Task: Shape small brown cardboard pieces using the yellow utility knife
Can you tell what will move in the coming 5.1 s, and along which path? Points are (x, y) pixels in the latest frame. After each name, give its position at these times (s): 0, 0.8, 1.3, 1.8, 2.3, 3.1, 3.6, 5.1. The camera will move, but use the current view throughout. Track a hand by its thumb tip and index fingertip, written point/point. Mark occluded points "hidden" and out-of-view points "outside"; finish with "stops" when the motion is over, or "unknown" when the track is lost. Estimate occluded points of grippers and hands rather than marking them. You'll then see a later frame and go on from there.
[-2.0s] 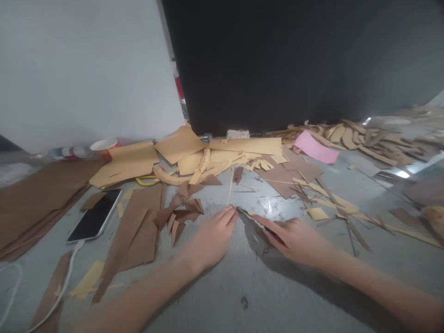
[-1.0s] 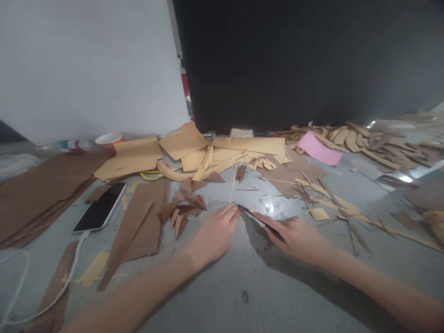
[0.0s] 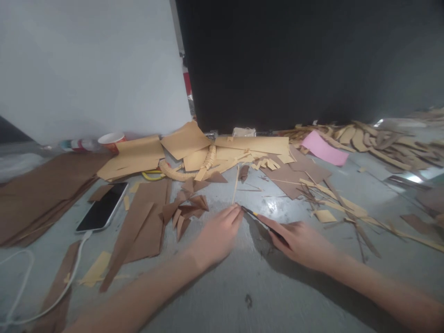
yellow utility knife: (264, 222) (264, 223) (265, 227) (270, 209) (283, 204) stops
small brown cardboard triangle: (242, 208) (242, 208) (242, 208) (240, 209) (241, 210) (231, 205) (236, 209) (236, 208)
left hand: (228, 229)/(245, 214) (231, 227)/(244, 214) (230, 230)/(244, 214) (226, 218)/(240, 204) (228, 218)/(240, 209) (234, 206)/(232, 214) (237, 209)/(235, 219) (236, 209)/(234, 220)
right hand: (273, 234)/(258, 217) (273, 234)/(258, 217) (274, 239)/(260, 221) (279, 219)/(264, 202) (257, 219)/(257, 213) (247, 206)/(242, 197) (241, 212)/(241, 219) (243, 209)/(245, 207)

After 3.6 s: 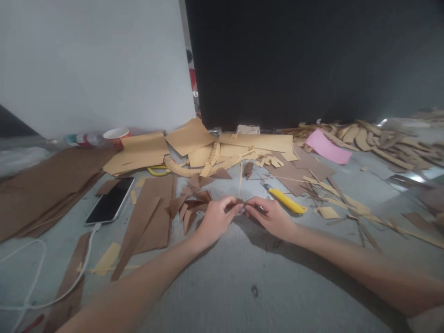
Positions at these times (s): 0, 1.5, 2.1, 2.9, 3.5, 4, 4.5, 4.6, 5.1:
left hand: (243, 204)/(241, 213) (242, 204)/(239, 214) (240, 205)/(239, 210) (240, 198)/(242, 201) (241, 199)/(240, 200) (246, 205)/(244, 207) (243, 201)/(243, 208) (244, 203)/(242, 210) (247, 205)/(246, 216)
right hand: (246, 207)/(246, 214) (249, 204)/(251, 202) (248, 204)/(246, 203) (248, 209)/(239, 204) (251, 205)/(244, 202) (245, 207)/(246, 214) (246, 204)/(245, 211) (246, 204)/(245, 212) (248, 202)/(249, 211)

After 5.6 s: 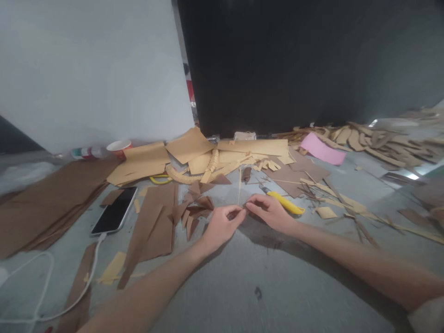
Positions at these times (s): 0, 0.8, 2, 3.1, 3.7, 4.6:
layered stack of small brown cardboard pieces: (246, 174) (243, 182) (235, 205) (240, 209) stops
left hand: (245, 210)/(246, 219) (233, 205)/(235, 196) (243, 207)/(243, 200) (245, 213)/(249, 210) (245, 215)/(246, 217) (246, 212)/(247, 211)
right hand: (247, 203)/(247, 211) (245, 188)/(252, 195) (251, 196)/(250, 196) (251, 201)/(248, 206) (250, 202)/(249, 206) (248, 207)/(245, 208)

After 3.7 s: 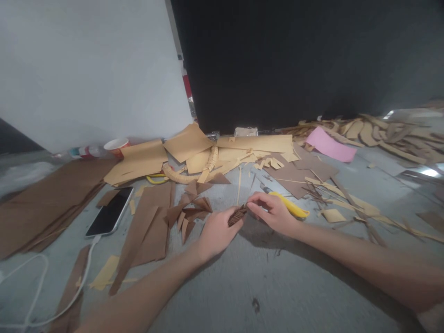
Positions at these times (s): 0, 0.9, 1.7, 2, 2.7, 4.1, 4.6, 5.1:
left hand: (243, 218)/(244, 220) (244, 215)/(245, 213) (241, 211)/(237, 204) (241, 212)/(236, 207) (243, 220)/(242, 214) (239, 218)/(241, 212) (238, 218)/(240, 211) (240, 212)/(238, 204)
right hand: (248, 204)/(247, 209) (246, 210)/(243, 211) (247, 211)/(243, 207) (246, 212)/(244, 213) (244, 206)/(246, 218) (241, 211)/(242, 217) (242, 212)/(244, 219) (247, 205)/(244, 209)

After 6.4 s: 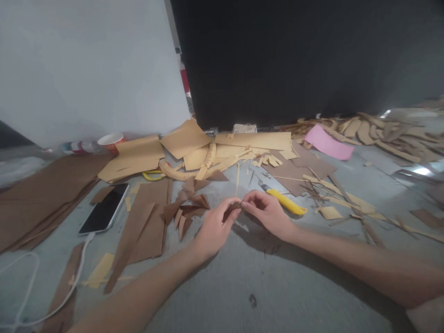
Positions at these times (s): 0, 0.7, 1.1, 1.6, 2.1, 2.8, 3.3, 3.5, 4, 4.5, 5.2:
layered stack of small brown cardboard pieces: (232, 208) (233, 207) (233, 207) (233, 206) (233, 208) (232, 209) (237, 181) (233, 169) stops
bunch of brown cardboard triangles: (199, 201) (199, 201) (199, 201) (199, 201) (199, 201) (199, 201) (199, 201) (203, 199) (211, 194) (210, 194) (241, 207)
left hand: (239, 209)/(241, 204) (239, 208)/(240, 203) (239, 208)/(240, 203) (238, 208)/(239, 201) (238, 209)/(240, 203) (239, 209)/(239, 203) (226, 208)/(230, 193) (200, 208)/(212, 203) (204, 195)/(209, 200) (211, 186)/(208, 194) (236, 205)/(233, 214)
right hand: (241, 203)/(244, 206) (242, 204)/(243, 206) (243, 205)/(241, 208) (244, 204)/(242, 207) (244, 210)/(239, 213) (240, 209)/(240, 214) (251, 182)/(249, 180) (252, 186)/(246, 183) (251, 189)/(245, 190) (250, 190)/(244, 191) (235, 222)/(240, 208)

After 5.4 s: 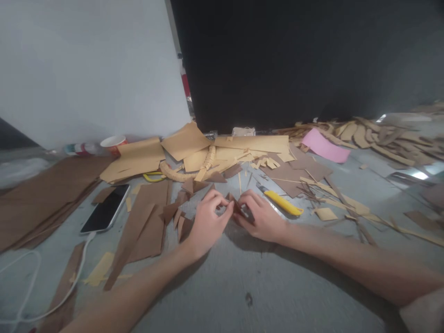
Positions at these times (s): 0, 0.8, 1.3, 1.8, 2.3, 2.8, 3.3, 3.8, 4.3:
left hand: (232, 202)/(228, 213) (237, 204)/(235, 212) (232, 202)/(230, 210) (236, 206)/(233, 214) (242, 214)/(237, 213) (239, 212)/(235, 218) (239, 211)/(235, 222) stops
right hand: (237, 216)/(239, 209) (240, 202)/(242, 196) (238, 213)/(231, 210) (238, 204)/(244, 209) (236, 208)/(241, 203) (237, 206)/(235, 203) (237, 206)/(236, 206) (237, 206)/(238, 208) (238, 203)/(243, 213)

